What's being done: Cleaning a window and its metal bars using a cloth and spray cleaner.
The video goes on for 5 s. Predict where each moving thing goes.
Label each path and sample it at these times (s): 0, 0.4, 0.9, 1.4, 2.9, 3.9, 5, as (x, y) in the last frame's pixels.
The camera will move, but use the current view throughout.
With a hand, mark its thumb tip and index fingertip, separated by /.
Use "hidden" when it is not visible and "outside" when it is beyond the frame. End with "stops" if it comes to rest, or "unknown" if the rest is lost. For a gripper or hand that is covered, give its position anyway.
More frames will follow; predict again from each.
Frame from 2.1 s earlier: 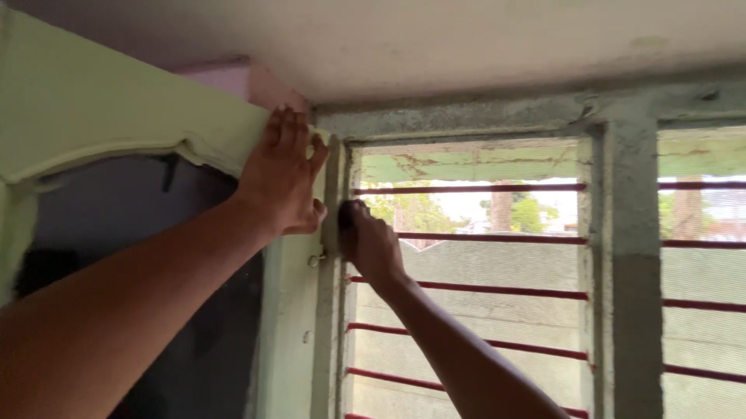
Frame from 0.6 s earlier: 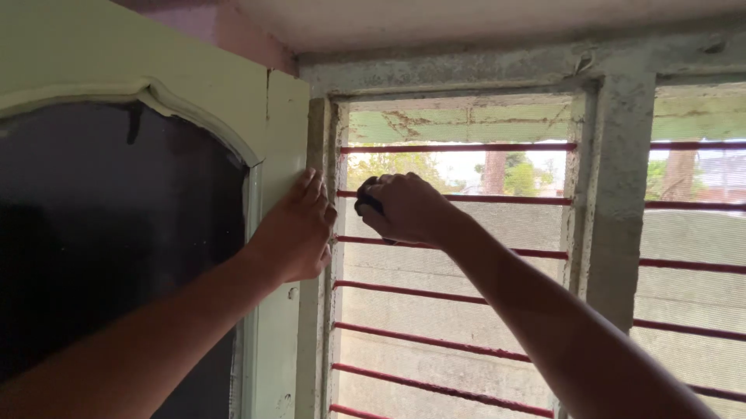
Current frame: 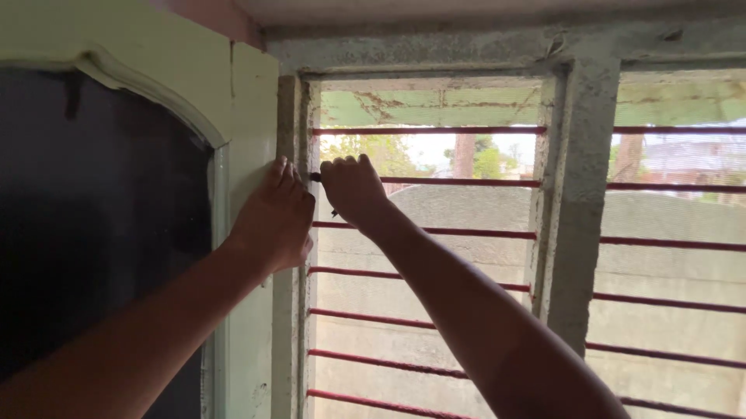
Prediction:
dark cloth: (326, 182) (375, 178) (415, 172) (427, 243) outside outside outside
left hand: (301, 232)/(293, 191) (317, 235)/(314, 196) (377, 247)/(378, 208) (414, 300)/(408, 242) outside outside outside
right hand: (335, 185)/(337, 179) (379, 182)/(387, 178) (432, 181)/(420, 162) (437, 278)/(425, 257) outside outside outside

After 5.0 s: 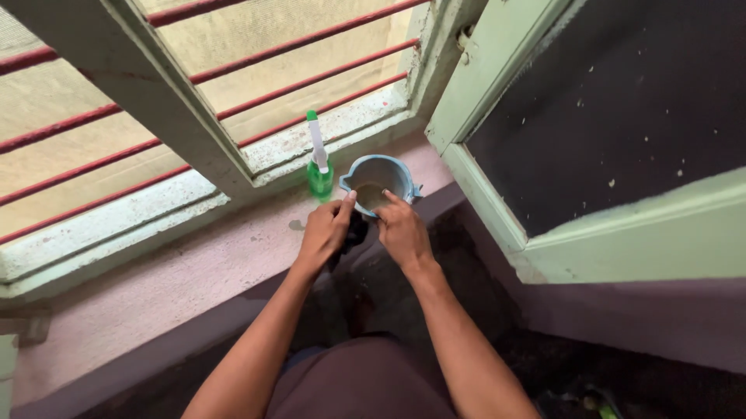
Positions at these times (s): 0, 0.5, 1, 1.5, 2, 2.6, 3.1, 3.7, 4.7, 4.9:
dark cloth: (352, 235) (314, 285) (193, 333) (60, 390) (46, 408) (90, 360) (233, 270) (286, 198) (339, 181) (352, 175)
light blue plastic mug: (379, 186) (337, 228) (210, 258) (62, 306) (54, 309) (80, 300) stops
green spray bottle: (319, 171) (319, 171) (319, 171) (319, 171) (319, 171) (319, 171) (319, 171) (337, 160) (372, 185) (393, 191)
left hand: (351, 194)/(344, 221) (309, 243)/(303, 258) (167, 295)/(177, 309) outside/(27, 374) outside/(18, 392) (68, 325)/(68, 313) (231, 258)/(221, 229) (302, 207)/(299, 187) (324, 173)/(324, 157) (336, 164)/(336, 149)
right hand: (382, 218)/(375, 213) (338, 270)/(329, 265) (203, 321)/(189, 317) (38, 378)/(22, 378) (27, 372)/outside (73, 350)/(74, 326) (242, 267)/(234, 252) (333, 163)/(352, 129) (373, 143)/(380, 134) (401, 145)/(399, 142)

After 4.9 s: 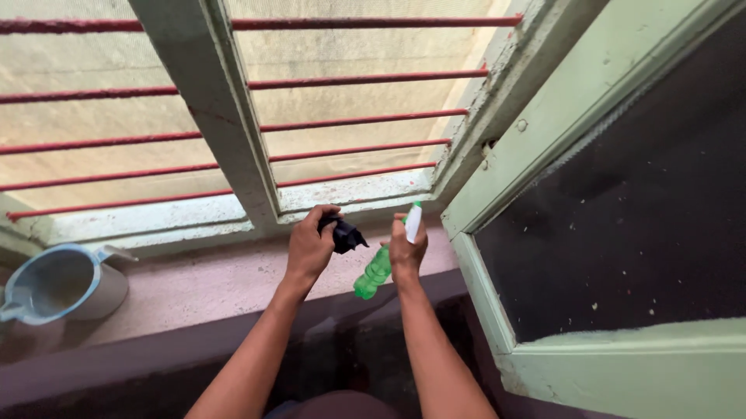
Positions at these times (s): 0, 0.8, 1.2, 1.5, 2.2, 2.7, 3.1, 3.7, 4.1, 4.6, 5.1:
dark cloth: (345, 235) (283, 269) (258, 275) (257, 269) (290, 255) (261, 251) (259, 236) (240, 229) (220, 215) (190, 213) (165, 215)
green spray bottle: (384, 260) (361, 308) (343, 305) (341, 299) (376, 285) (349, 286) (363, 264) (350, 253) (357, 243) (350, 241) (351, 232)
left hand: (332, 222)/(336, 209) (269, 253)/(275, 239) (243, 260)/(247, 245) (241, 254)/(246, 239) (280, 236)/(287, 221) (252, 232)/(258, 216) (249, 216)/(255, 192) (235, 206)/(237, 173) (225, 187)/(228, 146) (208, 180)/(208, 130) (193, 172)/(192, 122)
right hand: (397, 220)/(397, 216) (346, 272)/(342, 275) (308, 281)/(305, 283) (305, 282)/(303, 280) (379, 260)/(380, 261) (305, 255)/(310, 256) (352, 227)/(356, 238) (299, 226)/(308, 232) (327, 200)/(334, 203) (333, 192)/(329, 207) (302, 191)/(312, 193)

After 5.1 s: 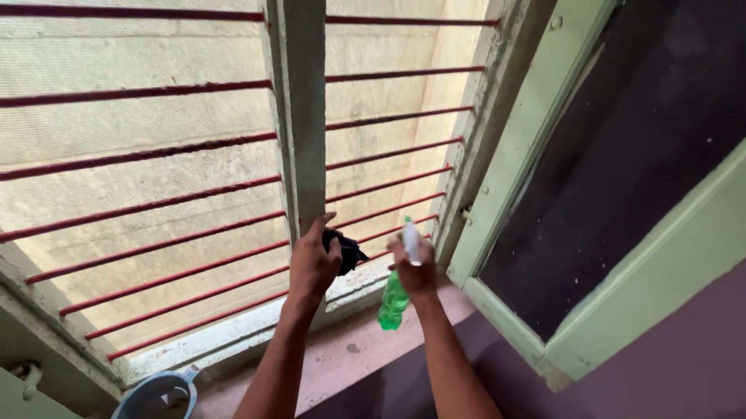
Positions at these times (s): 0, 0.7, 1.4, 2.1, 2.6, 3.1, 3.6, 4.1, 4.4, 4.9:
dark cloth: (346, 253) (366, 237) (390, 357) stops
green spray bottle: (399, 285) (429, 269) (432, 249) (438, 229) (438, 206) (444, 183) (447, 153) (460, 107) (454, 94) (473, 25)
left hand: (335, 239)/(332, 212) (350, 227)/(346, 198) (363, 222)/(345, 188) (367, 177)/(344, 132) (376, 157)/(355, 105) (368, 140)/(351, 79) (367, 77)/outside (382, 33)/outside outside outside
right hand: (390, 240)/(391, 243) (402, 215)/(402, 226) (428, 201)/(427, 198) (425, 182)/(423, 185) (446, 146)/(443, 151) (444, 109)/(440, 118) (418, 73)/(414, 84) (468, 15)/(465, 34) outside/(419, 5) outside

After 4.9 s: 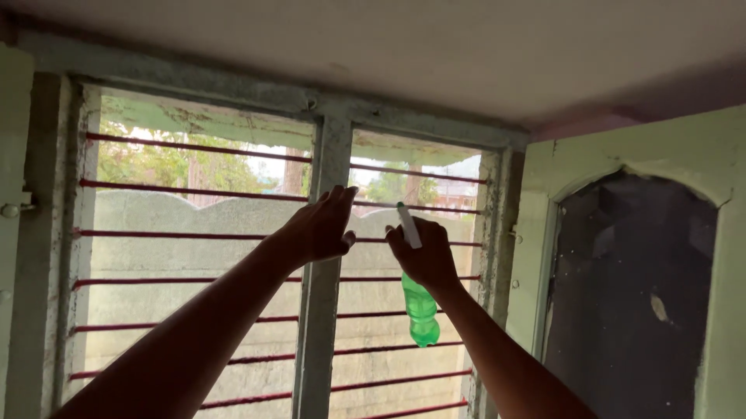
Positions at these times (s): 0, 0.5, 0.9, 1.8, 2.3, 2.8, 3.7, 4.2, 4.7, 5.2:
green spray bottle: (418, 294) (437, 282) (453, 285) (453, 303) (460, 358) outside outside outside outside outside
left hand: (352, 239)/(351, 187) (369, 227)/(370, 176) (379, 231)/(381, 181) (403, 258)/(407, 210) (414, 304)/(418, 255) (423, 360)/(427, 309) outside/(426, 412) outside outside outside
right hand: (387, 232)/(399, 243) (398, 223)/(418, 230) (421, 222)/(442, 229) (439, 237)/(458, 252) (448, 288)/(460, 298) (458, 339)/(467, 351) outside outside outside outside

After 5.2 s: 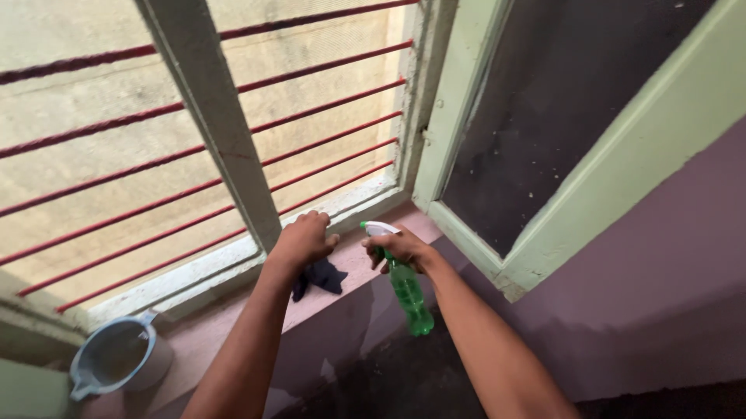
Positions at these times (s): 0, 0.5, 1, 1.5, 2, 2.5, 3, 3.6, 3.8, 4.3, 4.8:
dark cloth: (321, 277) (321, 277) (321, 277) (321, 277) (321, 277) (321, 277) (321, 277) (321, 277) (321, 277) (314, 277) (337, 264)
green spray bottle: (404, 286) (357, 278) (326, 262) (291, 263) (244, 271) (226, 259) (220, 262) stops
left hand: (336, 241)/(325, 227) (288, 251)/(272, 232) (275, 252)/(259, 222) (278, 280)/(266, 261) (238, 287)/(218, 266) (211, 273)/(193, 251) (207, 268)/(184, 255) (209, 283)/(197, 282) (230, 288)/(220, 284) (296, 279)/(288, 269) (326, 255)/(322, 253)
right hand: (364, 242)/(369, 247) (328, 233)/(327, 240) (300, 224)/(301, 226) (255, 229)/(260, 222) (210, 242)/(219, 230) (209, 236)/(213, 227) (217, 251)/(217, 246) (252, 278)/(254, 274) (267, 281)/(269, 278) (322, 271)/(323, 266) (355, 241)/(354, 238)

